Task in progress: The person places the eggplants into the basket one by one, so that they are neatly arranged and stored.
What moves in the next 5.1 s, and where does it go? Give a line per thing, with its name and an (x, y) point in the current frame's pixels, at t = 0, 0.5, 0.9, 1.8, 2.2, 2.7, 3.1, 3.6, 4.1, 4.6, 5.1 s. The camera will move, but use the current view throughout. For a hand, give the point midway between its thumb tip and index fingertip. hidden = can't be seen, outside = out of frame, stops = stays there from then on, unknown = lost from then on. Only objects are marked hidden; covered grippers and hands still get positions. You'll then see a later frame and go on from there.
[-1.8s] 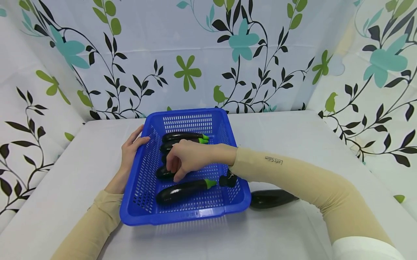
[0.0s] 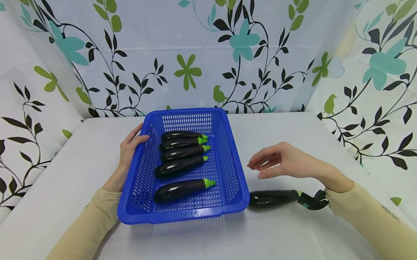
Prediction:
dark purple eggplant with green stem: (273, 198) (273, 198) (273, 198) (273, 198) (273, 197) (274, 193) (274, 185) (276, 173) (265, 150) (228, 146) (203, 150)
right hand: (251, 170) (257, 180) (257, 187) (259, 195) (259, 194) (260, 190) (260, 180) (264, 167) (253, 143) (213, 142) (185, 147)

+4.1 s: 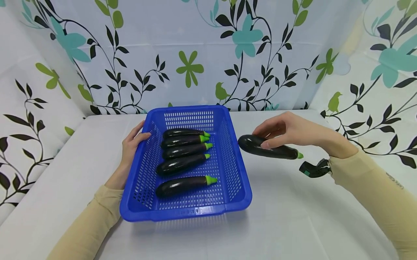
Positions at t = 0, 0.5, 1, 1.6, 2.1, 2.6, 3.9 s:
dark purple eggplant with green stem: (268, 148) (230, 145) (205, 148) (187, 165) (184, 175) (186, 181) (186, 179)
plump dark eggplant with green stem: (185, 186) (185, 186) (185, 186) (185, 186) (187, 197) stops
right hand: (255, 141) (215, 140) (187, 145) (167, 166) (166, 176) (168, 179) (204, 151)

